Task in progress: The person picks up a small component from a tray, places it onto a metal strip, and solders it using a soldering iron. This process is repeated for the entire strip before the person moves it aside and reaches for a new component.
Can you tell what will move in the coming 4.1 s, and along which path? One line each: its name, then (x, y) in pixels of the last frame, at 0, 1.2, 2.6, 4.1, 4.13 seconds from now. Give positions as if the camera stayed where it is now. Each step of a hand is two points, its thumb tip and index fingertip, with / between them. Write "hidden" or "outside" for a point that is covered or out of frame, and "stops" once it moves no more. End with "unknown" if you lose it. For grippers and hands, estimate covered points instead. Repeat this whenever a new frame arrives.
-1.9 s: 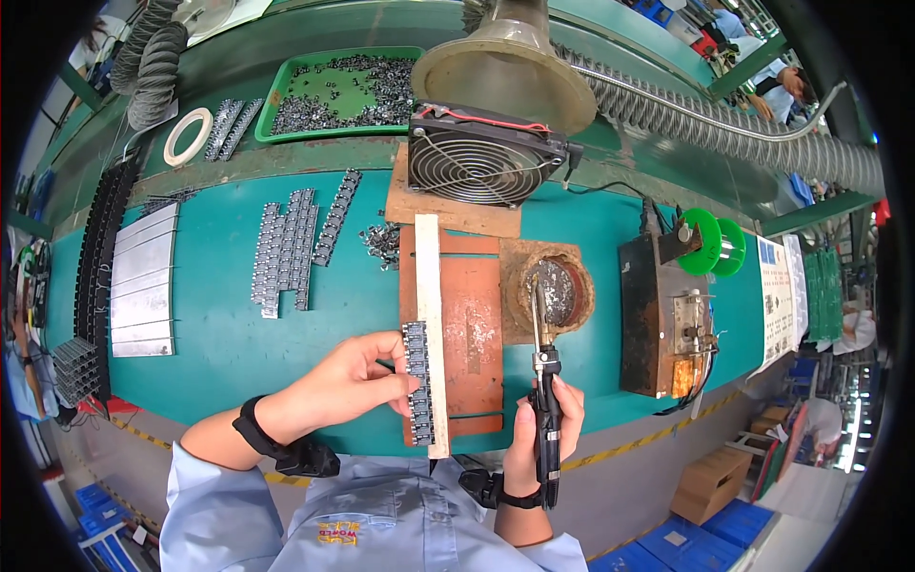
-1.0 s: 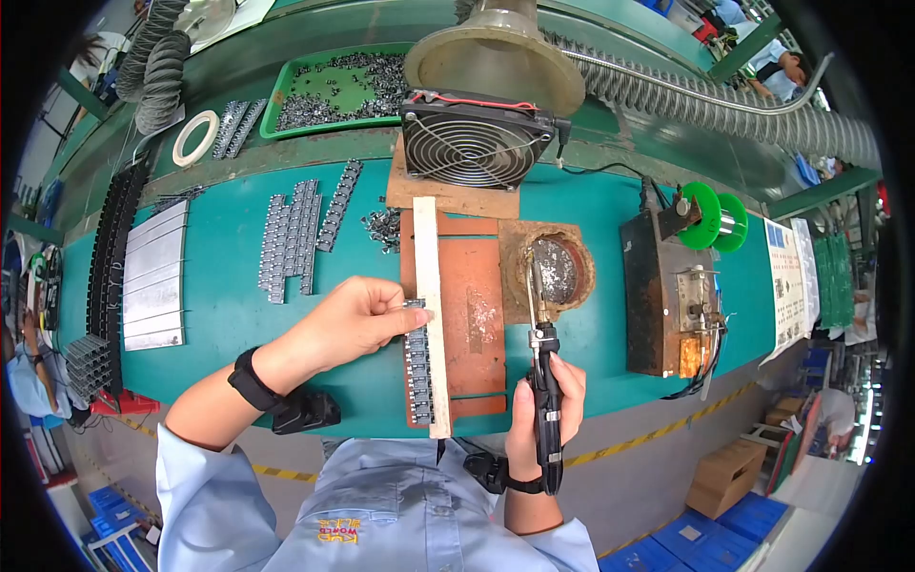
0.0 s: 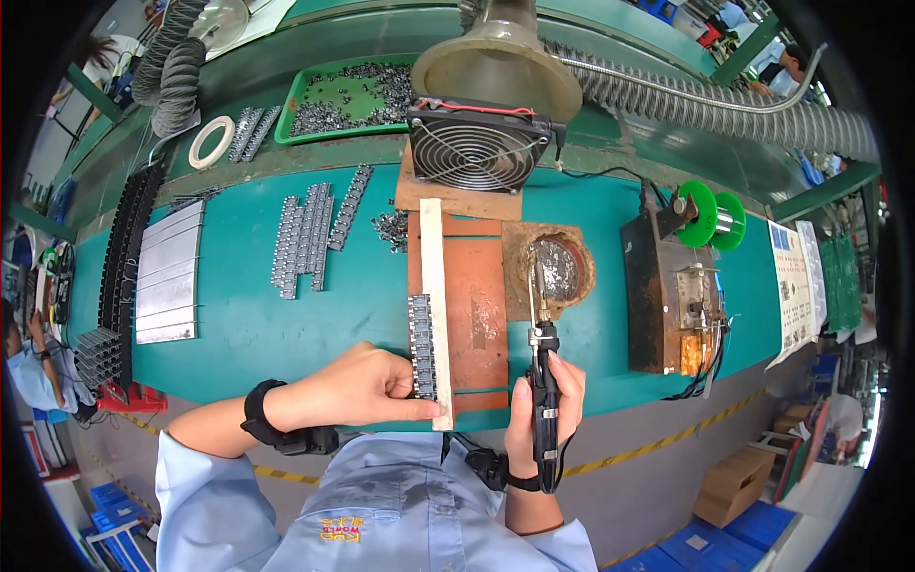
handful of small metal components: hidden hidden (389, 109) (401, 259) (401, 260)
left hand: (433, 415)/(381, 403) (378, 108)/(344, 107) (397, 99)/(379, 111) (409, 227)/(399, 233) (410, 228)/(399, 233)

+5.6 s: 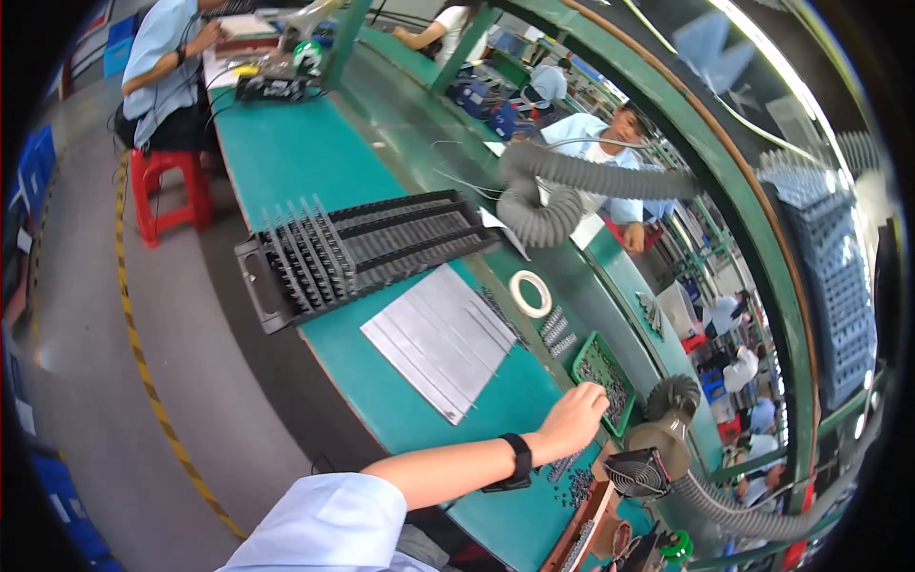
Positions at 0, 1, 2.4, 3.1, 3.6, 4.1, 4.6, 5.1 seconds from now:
left hand: (596, 417)/(603, 406) (629, 421)/(647, 382) (583, 417)/(609, 391) (569, 390)/(591, 368) (564, 377)/(579, 356) (572, 423)/(589, 401) (558, 409)/(571, 383) (539, 349)/(542, 318)
right hand: (601, 569)/(614, 564) outside/(619, 570) outside outside outside outside outside outside

